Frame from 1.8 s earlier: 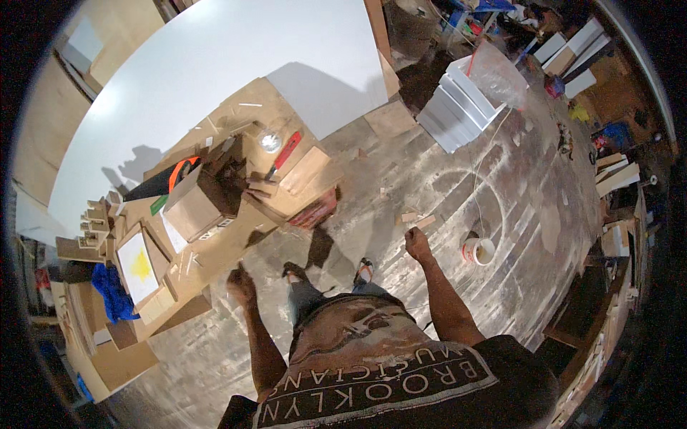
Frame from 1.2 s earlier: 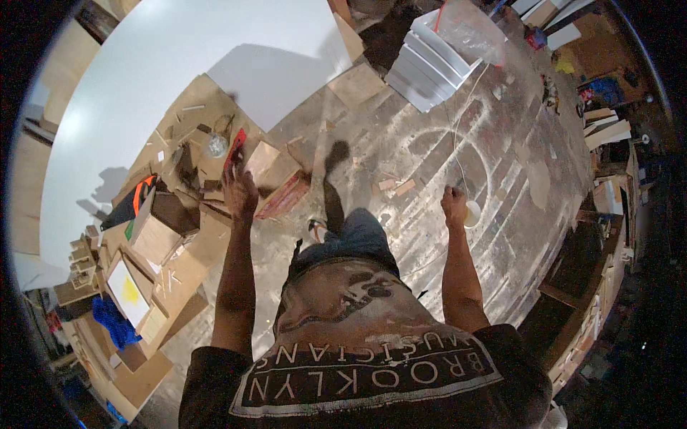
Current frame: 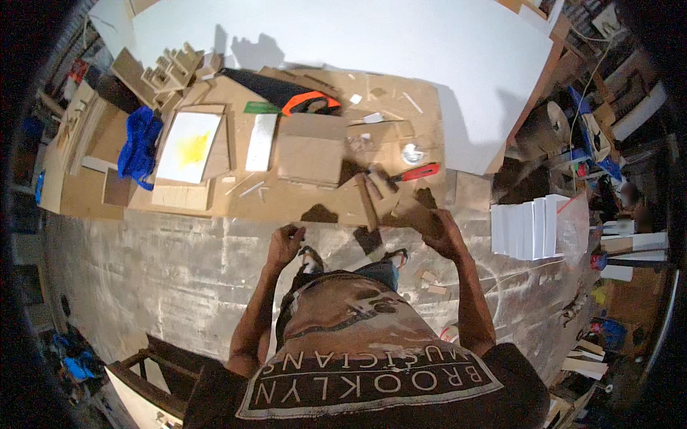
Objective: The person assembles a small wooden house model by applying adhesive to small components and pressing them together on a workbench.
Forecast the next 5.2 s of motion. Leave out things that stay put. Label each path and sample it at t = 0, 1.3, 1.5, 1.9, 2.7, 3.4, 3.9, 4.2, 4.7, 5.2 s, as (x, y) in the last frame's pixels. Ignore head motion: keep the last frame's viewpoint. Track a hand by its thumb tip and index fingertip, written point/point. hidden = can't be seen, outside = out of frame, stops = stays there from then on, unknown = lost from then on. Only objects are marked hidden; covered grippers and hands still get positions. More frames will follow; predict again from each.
rectangular plywood panel: (414, 212) (318, 221) (301, 217) (299, 199) (298, 195) (299, 195) (293, 196) (296, 197) (292, 226) (359, 229)
left hand: (304, 229)/(303, 236) (281, 218)/(286, 215) (279, 210)/(284, 212) (272, 191)/(279, 186) (276, 186)/(282, 178) (277, 182)/(283, 173) (277, 184)/(283, 173) (274, 186)/(280, 176) (281, 217)/(282, 217) (297, 222)/(299, 220)
right hand: (419, 240)/(424, 212) (343, 226)/(346, 220) (338, 221)/(338, 215) (338, 204)/(334, 201) (343, 196)/(341, 193) (344, 194)/(341, 189) (342, 191)/(341, 187) (343, 194)/(347, 185) (342, 223)/(345, 220) (398, 229)/(399, 221)

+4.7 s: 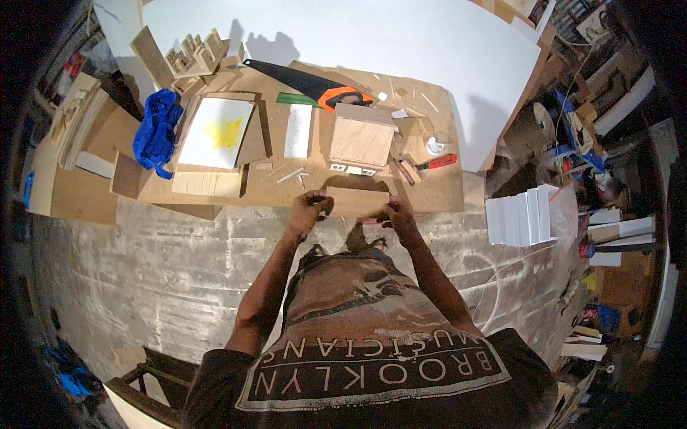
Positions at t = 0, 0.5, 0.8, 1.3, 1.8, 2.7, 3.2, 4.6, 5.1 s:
rectangular plywood panel: (357, 202) (407, 207) (436, 200) (434, 186) (441, 187) stops
long brown wooden strip: (398, 187) (398, 187) (398, 187) (398, 187) (398, 187) (411, 165) (426, 97) (423, 90) (434, 96)
left hand: (330, 200)/(329, 200) (340, 206)/(340, 205) (336, 206)/(336, 208) (337, 221)/(334, 220) (353, 215)/(344, 212) (353, 247)/(346, 246) (342, 249)/(332, 247) (340, 312)/(332, 316) (348, 269)/(347, 277)
right hand: (384, 206)/(384, 204) (431, 211)/(430, 205) (460, 200)/(460, 199) (450, 190)/(456, 181) (447, 185)/(450, 181) (430, 187)/(425, 185) (439, 113)/(433, 109) (425, 108)/(426, 105) (426, 104)/(426, 101)

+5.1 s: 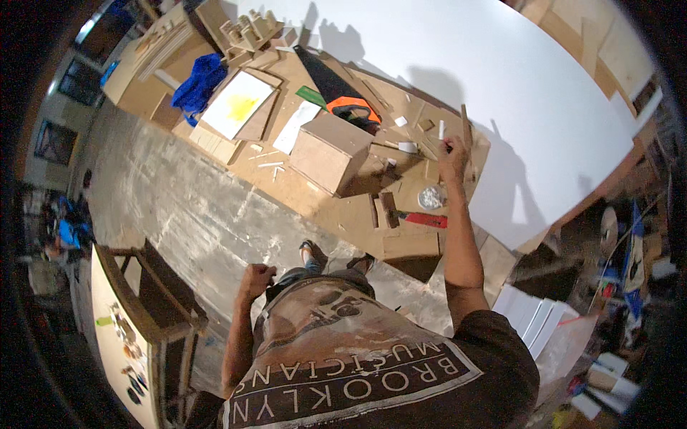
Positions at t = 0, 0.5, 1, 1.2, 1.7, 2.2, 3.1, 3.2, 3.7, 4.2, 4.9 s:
thin white stick: (441, 131) (344, 226) (280, 242) (264, 232) (257, 228) (257, 227) (270, 235) (269, 235) (271, 230) (274, 230) (279, 233)
left hand: (275, 268)/(274, 274) (343, 222)/(343, 222) (279, 223)/(282, 224) (259, 217)/(260, 220) (255, 223)/(258, 226) (258, 226)/(261, 227) (274, 242)/(274, 243) (275, 243)/(275, 244) (275, 238)/(279, 237) (276, 235)/(277, 240) (277, 230)/(279, 234)
right hand: (444, 146)/(447, 142) (349, 242)/(351, 238) (284, 246)/(286, 247) (266, 246)/(272, 246) (258, 245)/(263, 247) (260, 247)/(262, 250) (278, 256)/(281, 254) (275, 255)/(278, 254) (277, 251)/(282, 252) (285, 250)/(286, 253) (290, 253)/(294, 254)

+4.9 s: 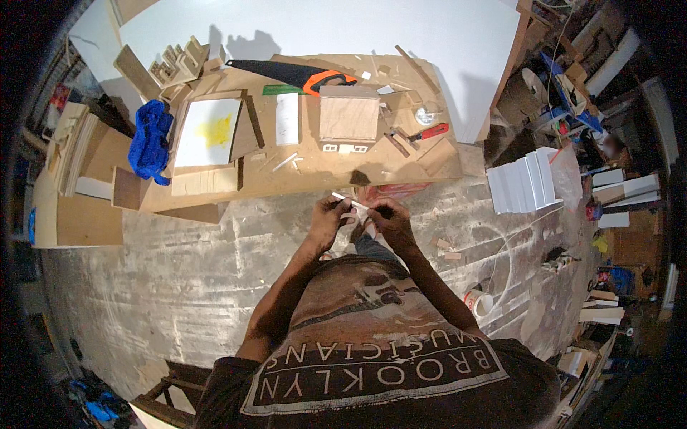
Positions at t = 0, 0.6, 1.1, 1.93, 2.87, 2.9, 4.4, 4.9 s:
thin white stick: (350, 202) (355, 194) (355, 184) (324, 187) (323, 188) (329, 189) (377, 127) (361, 119)
left hand: (349, 199)/(351, 203) (355, 193)/(356, 197) (352, 183)/(355, 184) (298, 209)/(298, 205) (275, 173)/(279, 165) (275, 172)/(279, 163) (381, 136)/(377, 135) (375, 175)/(364, 179)
right hand: (370, 213)/(373, 211) (373, 210)/(375, 209) (374, 195)/(374, 195) (342, 184)/(341, 182) (323, 188)/(324, 189) (327, 190)/(328, 190) (378, 120)/(376, 127) (363, 112)/(364, 113)

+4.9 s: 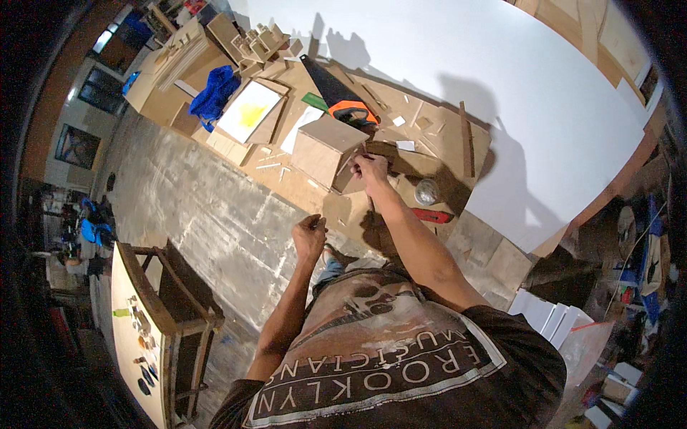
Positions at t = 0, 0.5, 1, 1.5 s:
left hand: (324, 219)/(319, 216) (324, 225)/(322, 223) (326, 229)/(324, 227) (328, 231)/(327, 230)

